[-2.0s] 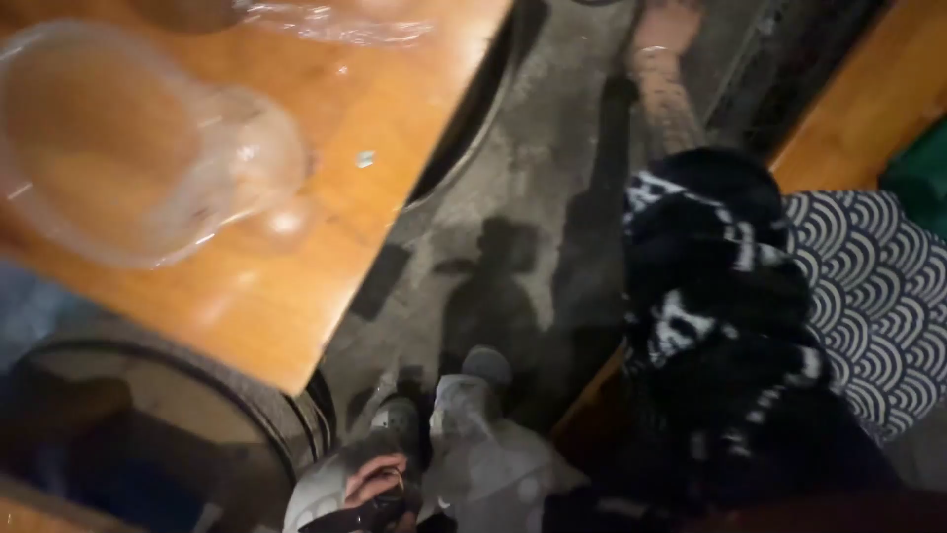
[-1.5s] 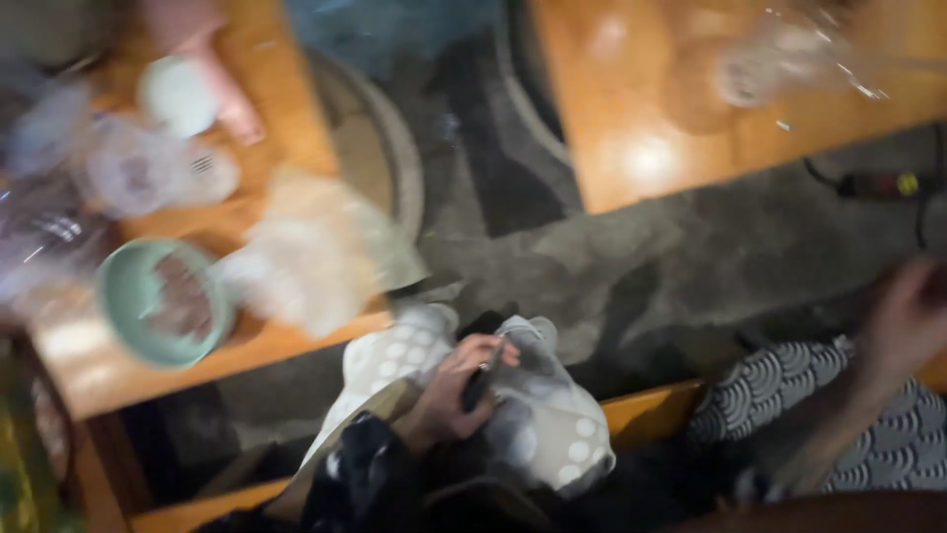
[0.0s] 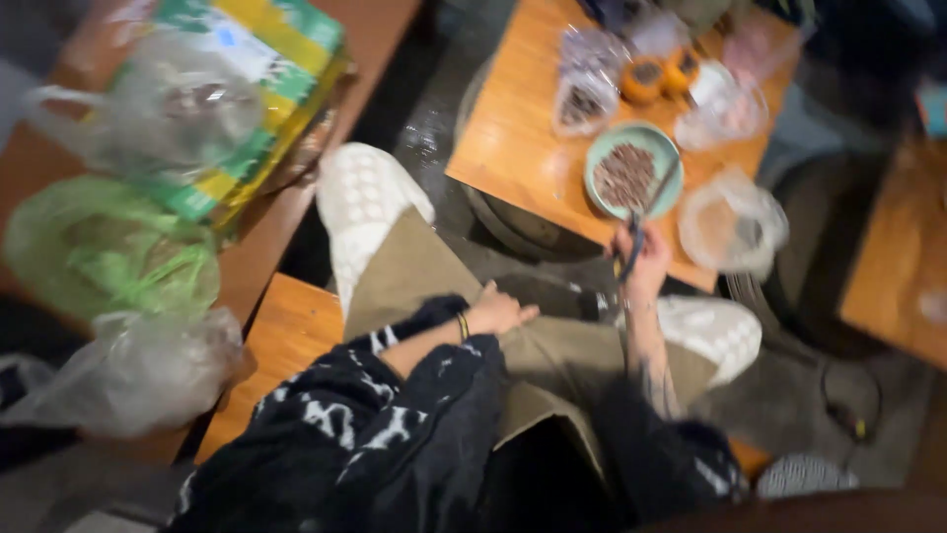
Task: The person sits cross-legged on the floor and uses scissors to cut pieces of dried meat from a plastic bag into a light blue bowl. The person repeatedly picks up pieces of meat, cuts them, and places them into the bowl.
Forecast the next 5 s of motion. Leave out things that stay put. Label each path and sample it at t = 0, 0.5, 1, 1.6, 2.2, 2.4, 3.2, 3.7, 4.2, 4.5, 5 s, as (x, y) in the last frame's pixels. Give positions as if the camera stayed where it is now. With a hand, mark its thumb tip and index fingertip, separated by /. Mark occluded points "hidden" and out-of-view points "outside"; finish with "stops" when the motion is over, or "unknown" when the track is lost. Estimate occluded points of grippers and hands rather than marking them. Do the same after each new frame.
scissors with dark blue handles: (639, 222) (717, 216) (672, 175) (664, 174) (669, 173) (668, 173) (667, 171) (665, 171) (664, 175) stops
clear plastic bag of dried meat: (587, 81) (587, 81) (587, 81) (587, 81) (602, 99) (586, 104) (578, 92) (576, 96) stops
left hand: (539, 312)/(509, 325) (548, 304)/(548, 277) (564, 148)/(583, 126) (578, 122)/(593, 116) (552, 89)/(553, 92) (580, 101)/(549, 72) (553, 128)/(580, 93) (560, 125)/(585, 88) (575, 119)/(577, 106) (557, 122)/(570, 97) (551, 114)/(563, 108)
right hand: (613, 229)/(627, 224) (691, 218)/(713, 216) (662, 202)/(682, 194) (654, 190)/(669, 186) (656, 191)/(672, 185) (656, 190)/(671, 185) (655, 192)/(670, 186) (654, 190)/(669, 186) (654, 191)/(667, 188) stops

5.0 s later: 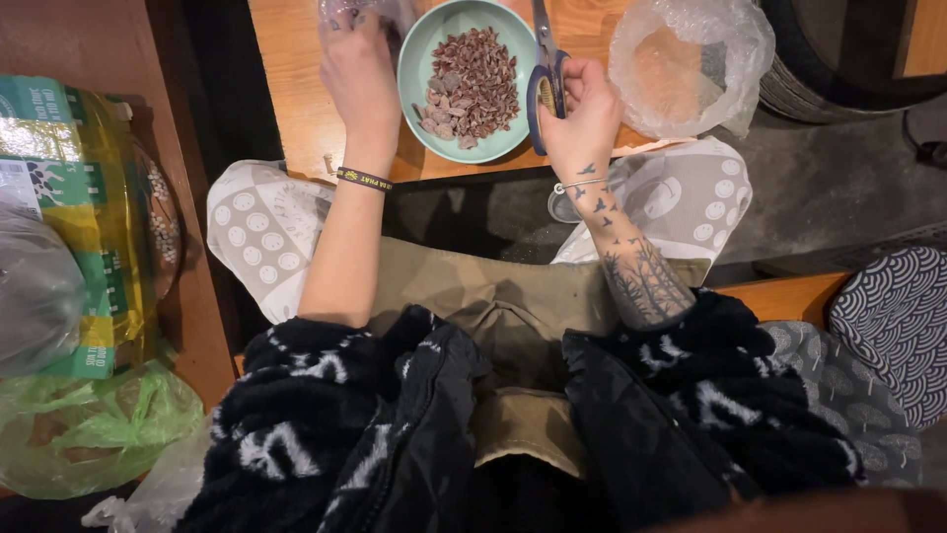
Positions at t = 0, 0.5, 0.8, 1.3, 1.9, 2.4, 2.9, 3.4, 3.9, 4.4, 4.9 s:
scissors with dark blue handles: (545, 58) (545, 55) (547, 56) (546, 55) (545, 57) (546, 56) (546, 58) (571, 75) (515, 163) (480, 175) (480, 176)
clear plastic bag of dried meat: (365, 13) (366, 21) (366, 21) (366, 21) (366, 21) (359, 20) (384, 61) (384, 61) (384, 61) hidden hidden
piece of dried meat: hidden (370, 32) (346, 40) (378, 37) hidden hidden (402, 74) (448, 92) (460, 90) (437, 90) (437, 91)
left hand: (362, 38)/(370, 20) (364, 44)/(370, 10) (357, 54)/(356, 13) (373, 48)/(380, 31) (395, 42)/(356, 44) (370, 40)/(366, 40) (414, 73)/(411, 52) (461, 99)/(447, 94) (454, 90)/(456, 84) (433, 93)/(434, 94) (431, 95)/(434, 87)
right hand: (533, 89)/(554, 76) (531, 92)/(552, 75) (530, 86)/(552, 74) (531, 81)/(551, 73) (529, 84)/(551, 74) (527, 87)/(551, 75) (530, 84)/(553, 75) (536, 95)/(569, 81) (497, 193)/(513, 191) (470, 203)/(494, 204) (475, 200)/(491, 209)

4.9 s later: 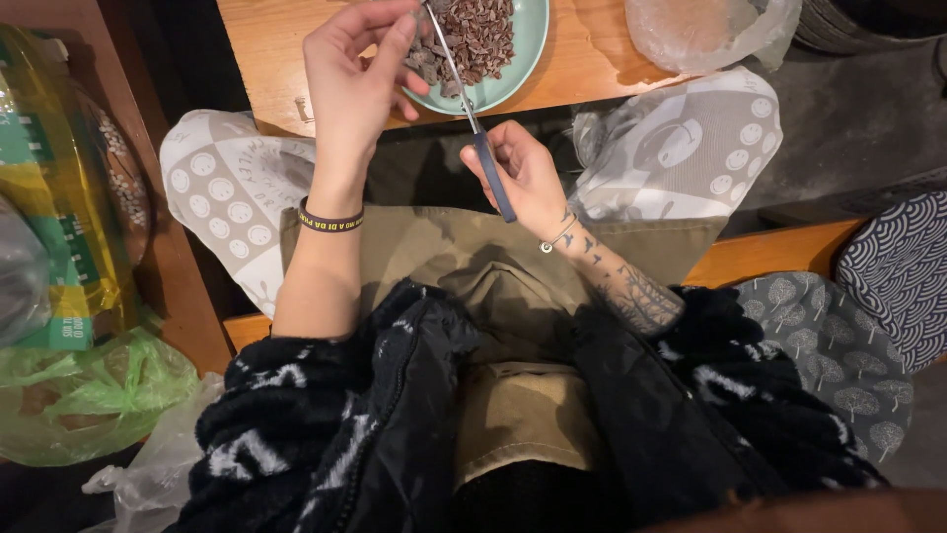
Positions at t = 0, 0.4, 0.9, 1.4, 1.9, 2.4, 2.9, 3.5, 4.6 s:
scissors with dark blue handles: (473, 121) (485, 116) (493, 118) stops
piece of dried meat: (419, 15) (443, 19) (464, 19) stops
left hand: (412, 19)/(415, 10) (440, 28)/(439, 20) (460, 26)/(461, 21) (462, 25)/(466, 17) (463, 24)/(462, 22) (472, 30)/(470, 28) (468, 23)/(466, 21) stops
right hand: (468, 150)/(487, 161) (473, 152)/(498, 150) (484, 146)/(502, 158) (488, 143)/(501, 153) (490, 143)/(507, 155) stops

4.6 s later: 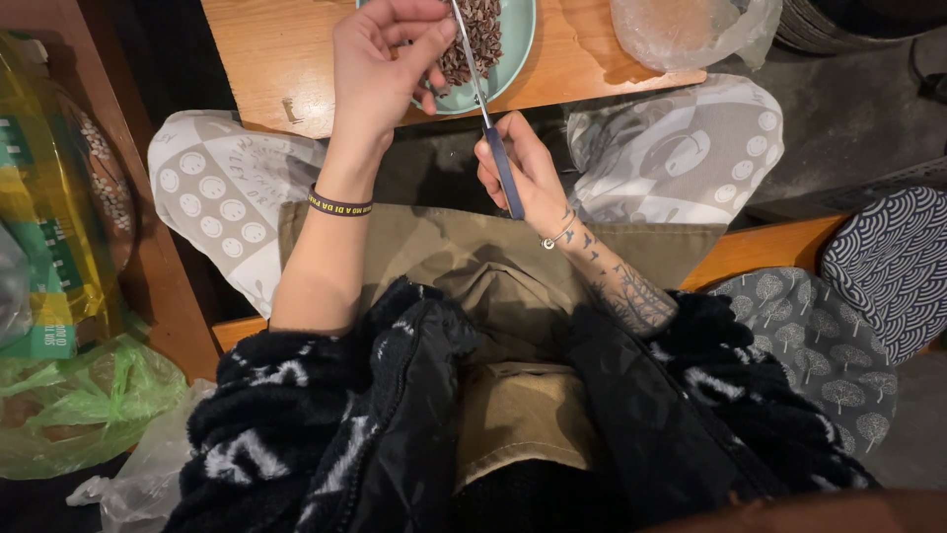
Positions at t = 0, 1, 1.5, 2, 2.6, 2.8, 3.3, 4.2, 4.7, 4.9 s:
left hand: (453, 27)/(445, 16) (455, 26)/(458, 20) (454, 27)/(446, 9) (447, 16)/(421, 19) (447, 14)/(426, 26) (451, 16)/(409, 18) (453, 8)/(436, 24) outside/(414, 17) outside/(399, 22) (392, 14)/(407, 17)

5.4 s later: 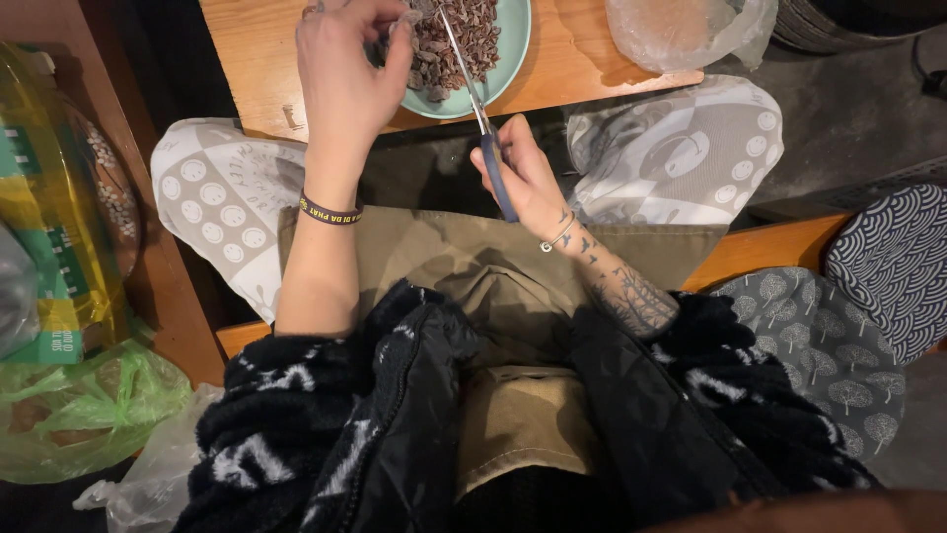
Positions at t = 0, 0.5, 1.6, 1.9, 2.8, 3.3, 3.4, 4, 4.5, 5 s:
piece of dried meat: (413, 16) (439, 34) (435, 24) (441, 20) (458, 23) (446, 18) (452, 25) (435, 20) (435, 22) (430, 15)
left hand: (401, 26)/(407, 27) (437, 38)/(443, 49) (437, 23)/(439, 37) (433, 15)/(438, 22) (450, 33)/(459, 30) (437, 17)/(442, 19) (442, 20)/(445, 25) (437, 23)/(443, 30) (437, 25)/(441, 31) (432, 15)/(436, 15)

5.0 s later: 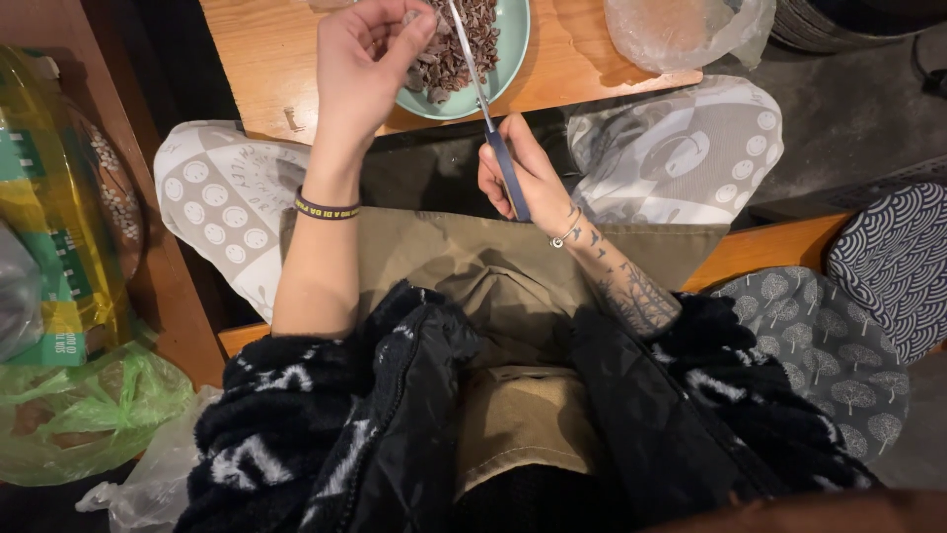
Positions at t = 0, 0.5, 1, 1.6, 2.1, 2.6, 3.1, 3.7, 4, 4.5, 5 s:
scissors with dark blue handles: (488, 120) (490, 119) (488, 119) (487, 119) (485, 120) (483, 123) (490, 118) (486, 123) (491, 115) (504, 116) (521, 111)
piece of dried meat: (432, 18) (449, 26) (450, 28) (441, 29) (438, 27) (439, 28) (427, 15) (428, 16) (420, 11) (402, 8) (411, 20)
left hand: (433, 18)/(438, 18) (452, 26)/(456, 23) (449, 25)/(455, 33) (437, 28)/(438, 42) (438, 25)/(431, 35) (442, 23)/(425, 37) (438, 15)/(427, 33) (440, 15)/(415, 34) (433, 8)/(412, 29) (410, 3)/(398, 20) (409, 9)/(399, 0)
right hand: (482, 146)/(506, 155) (480, 143)/(505, 152) (478, 144)/(501, 157) (478, 144)/(509, 152) (477, 146)/(507, 155) (477, 151)/(503, 158) (481, 147)/(501, 153) (481, 152)/(503, 156) (489, 142)/(507, 154) (494, 137)/(519, 155) (513, 145)/(559, 125)

